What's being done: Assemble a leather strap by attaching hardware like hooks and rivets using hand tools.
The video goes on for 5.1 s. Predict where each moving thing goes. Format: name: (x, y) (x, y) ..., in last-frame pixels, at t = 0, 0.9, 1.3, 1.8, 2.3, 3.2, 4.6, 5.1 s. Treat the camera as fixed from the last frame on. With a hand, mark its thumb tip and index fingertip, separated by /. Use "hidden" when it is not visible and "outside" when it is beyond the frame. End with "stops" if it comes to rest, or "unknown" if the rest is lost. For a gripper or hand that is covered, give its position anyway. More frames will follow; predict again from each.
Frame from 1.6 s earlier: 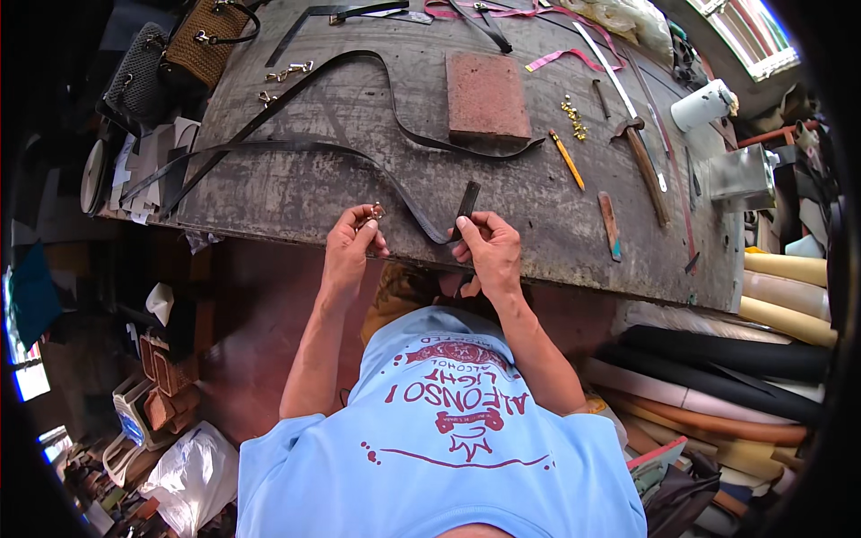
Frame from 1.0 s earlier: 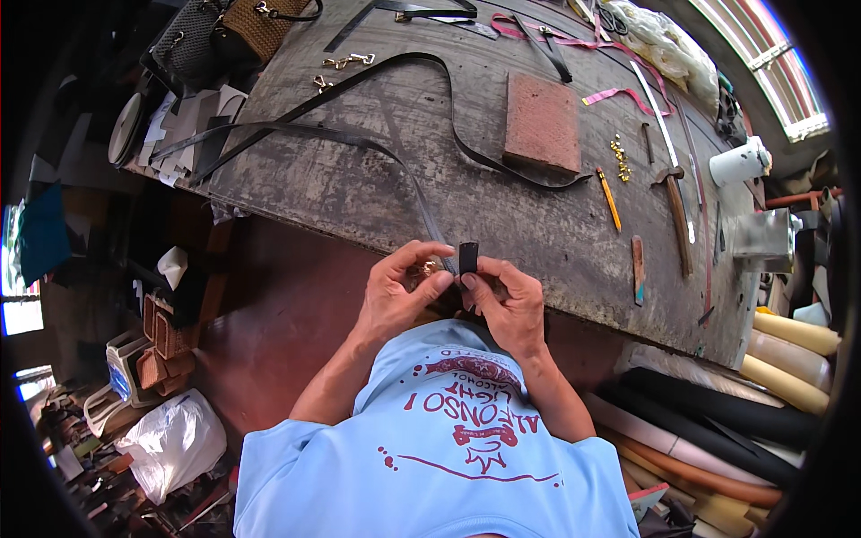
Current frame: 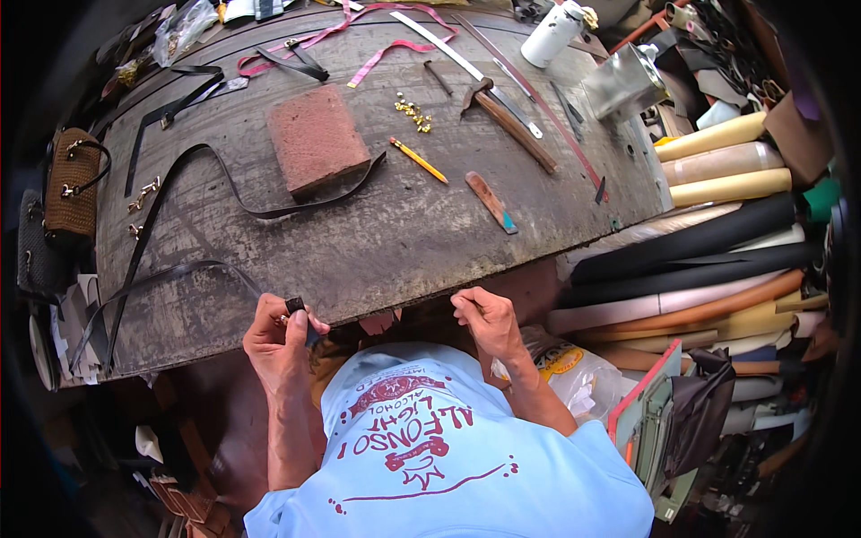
long black leather strap: (188, 266) (204, 251) (191, 256) (193, 256) (212, 253) (217, 249) (190, 283) (190, 283)
gold snap hook: (282, 319) (322, 269) (324, 272) (328, 276) (314, 281) hidden (336, 288) (343, 289)
small curved green tool: (616, 223) (616, 223) (616, 223) (616, 223) (616, 223) (614, 224) (383, 271) (379, 273)
left hand: (303, 312)/(309, 313) (336, 266)/(337, 267) (337, 267)/(338, 269) (342, 269)/(344, 272) (328, 275)/(330, 277) (320, 279)/(322, 281) (353, 282)/(357, 289) (358, 284)/(360, 292)

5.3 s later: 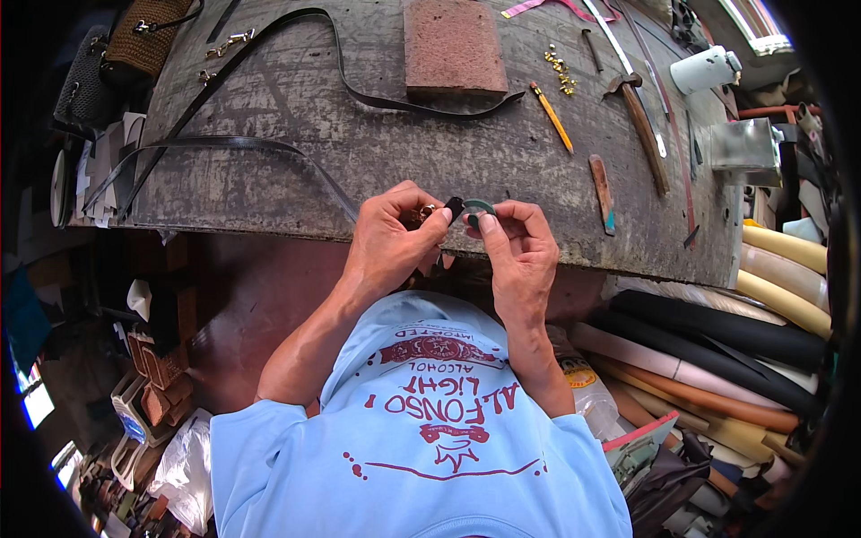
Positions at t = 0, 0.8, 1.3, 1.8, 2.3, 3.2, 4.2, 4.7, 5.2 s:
long black leather strap: (249, 143) (248, 143) (250, 141) (252, 141) (252, 142) (252, 145) (274, 146) (291, 149) (289, 151)
small curved green tool: (478, 210) (476, 207) (477, 206) (487, 211) (491, 210) hidden (557, 216) (535, 226) (528, 229)
left hand: (449, 213)/(445, 224) (450, 211)/(448, 228) (452, 210)/(449, 227) (451, 210)/(451, 226) (453, 209)/(451, 226) (458, 211)/(454, 226) (472, 239)/(487, 223) stops

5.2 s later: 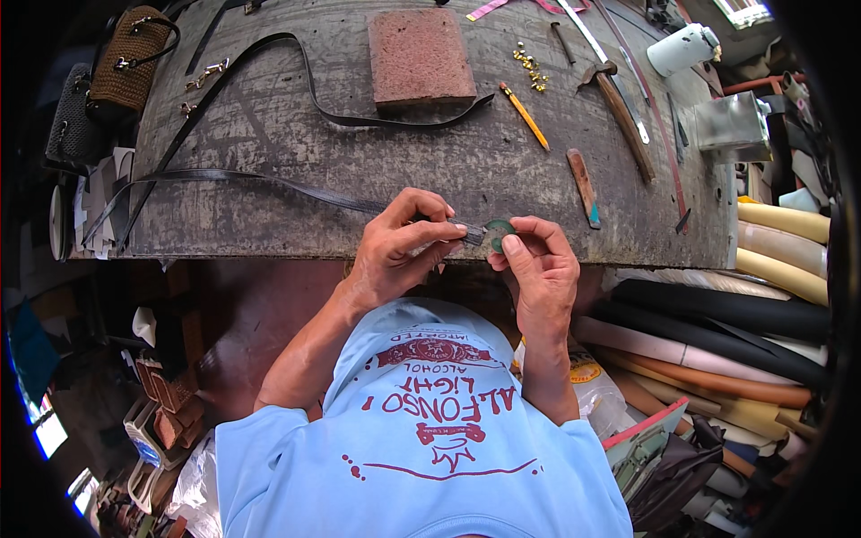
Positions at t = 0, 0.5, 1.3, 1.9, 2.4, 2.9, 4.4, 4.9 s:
long black leather strap: (266, 179) (271, 177) (253, 172) (253, 170) (244, 167) (215, 174) (195, 178) (196, 184)
gold snap hook: hidden hidden (413, 211) (413, 207) (412, 187) (372, 167) (352, 203) (339, 242)
small curved green tool: (498, 234) (502, 233) (648, 260) (651, 257) stops
left hand: (457, 249)/(469, 231) (461, 248)/(473, 230) (435, 216)/(442, 209) (437, 214)/(441, 207) (431, 189)/(434, 185) (363, 168)/(368, 155) (339, 203)/(343, 192) (326, 245)/(340, 235)
right hand: (508, 241)/(515, 221) (514, 240)/(520, 222) (652, 255)/(649, 250) (655, 252)/(653, 248) (498, 215)/(495, 201) (411, 196)/(408, 191) (366, 202)/(365, 181) (355, 244)/(352, 232)

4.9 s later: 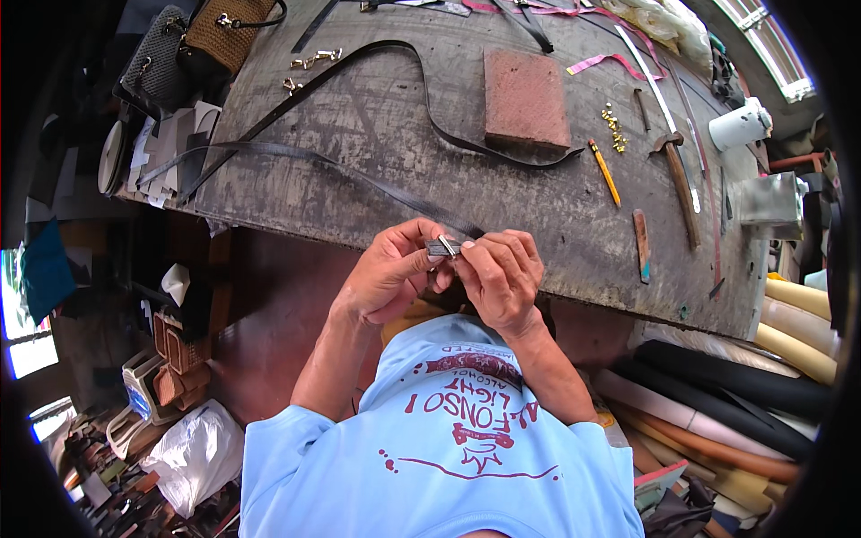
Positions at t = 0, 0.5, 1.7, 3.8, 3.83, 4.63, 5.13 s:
long black leather strap: (316, 157) (321, 158) (345, 177) (378, 161) stops
gold snap hook: (445, 247) (428, 285) (449, 266) (505, 267) (505, 266) (502, 252) (502, 258)
left hand: (435, 247)/(446, 242) (420, 286)/(426, 274) (456, 270)/(459, 268) (495, 245)/(492, 249) (495, 245)/(492, 249) (496, 254)/(495, 252) (495, 262)/(497, 257)
right hand: (458, 253)/(466, 242) (462, 265)/(444, 237) (493, 282)/(473, 259) (515, 266)/(517, 259) (513, 265)/(516, 258) (510, 258)/(519, 242) (508, 266)/(511, 253)

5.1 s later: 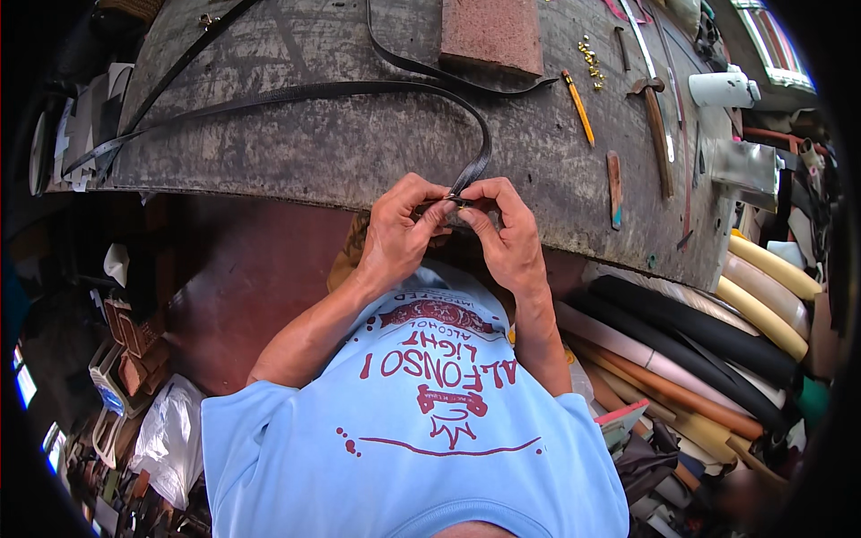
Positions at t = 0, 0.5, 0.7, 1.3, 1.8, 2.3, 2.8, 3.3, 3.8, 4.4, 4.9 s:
long black leather strap: (303, 91) (302, 93) (304, 92) (295, 96) (279, 100) (282, 97) (287, 98) stops
gold snap hook: (459, 202) (458, 203) (457, 211) (401, 201) (366, 184) (362, 196) (359, 205) (352, 201) (353, 197) (354, 197) (364, 200)
left hand: (451, 206)/(453, 200) (455, 210)/(455, 203) (453, 216)/(454, 207) (395, 200)/(400, 210) (371, 190)/(368, 179) (376, 197)/(371, 187) (387, 196)/(379, 185) (378, 200)/(367, 182) (377, 200)/(372, 180) (376, 193)/(371, 174) (385, 197)/(379, 178)
right hand: (467, 211)/(470, 197) (469, 208)/(474, 195) (472, 222)/(483, 197) (441, 202)/(430, 192) (403, 192)/(398, 181) (411, 185)/(408, 174) (410, 183)/(410, 174) (404, 192)/(402, 184) (402, 190)/(400, 180) stops

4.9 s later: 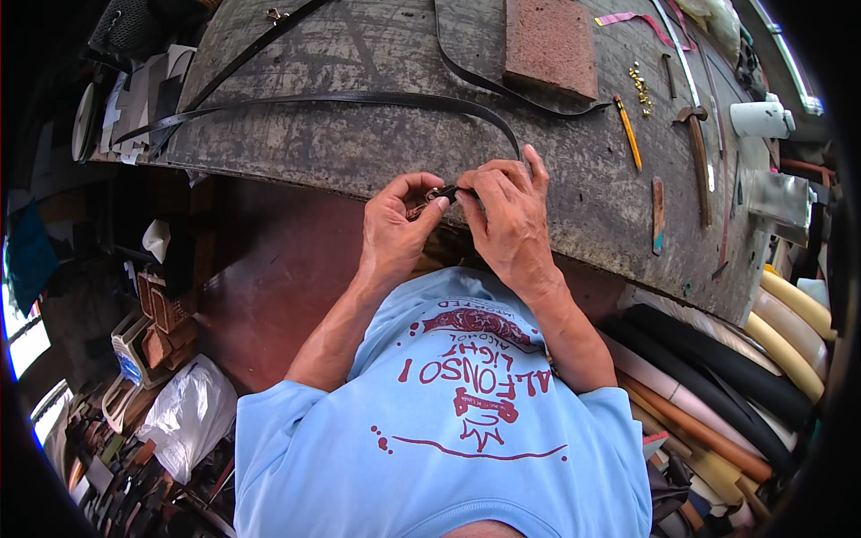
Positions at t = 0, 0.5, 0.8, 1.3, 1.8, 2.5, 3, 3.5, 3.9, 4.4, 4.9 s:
long black leather strap: (363, 97) (360, 97) (361, 97) (360, 97) (360, 98) (358, 95) (392, 90) (340, 89) (367, 144) (283, 129) (315, 124)
gold snap hook: (424, 203) (424, 202) (426, 203) (424, 197) (426, 198) (432, 191) (505, 245) (557, 272) (609, 266) (615, 247) (583, 238)
left hand: (445, 202)/(440, 184) (445, 200)/(443, 182) (448, 202)/(445, 183) (447, 198)/(448, 182) (448, 194)/(448, 180) (438, 194)/(438, 178) (509, 221)/(509, 207) (468, 105)/(488, 108) (184, 100)/(195, 93) (106, 114)/(108, 109) (166, 57)/(162, 52)
right hand: (465, 196)/(464, 184) (463, 200)/(463, 185) (467, 199)/(467, 182) (468, 196)/(468, 184) (464, 193)/(469, 185) (528, 208)/(531, 201) (517, 230)/(508, 218) (566, 265)/(558, 262) (609, 250)/(604, 252) (612, 239)/(612, 244) (581, 233)/(581, 238)

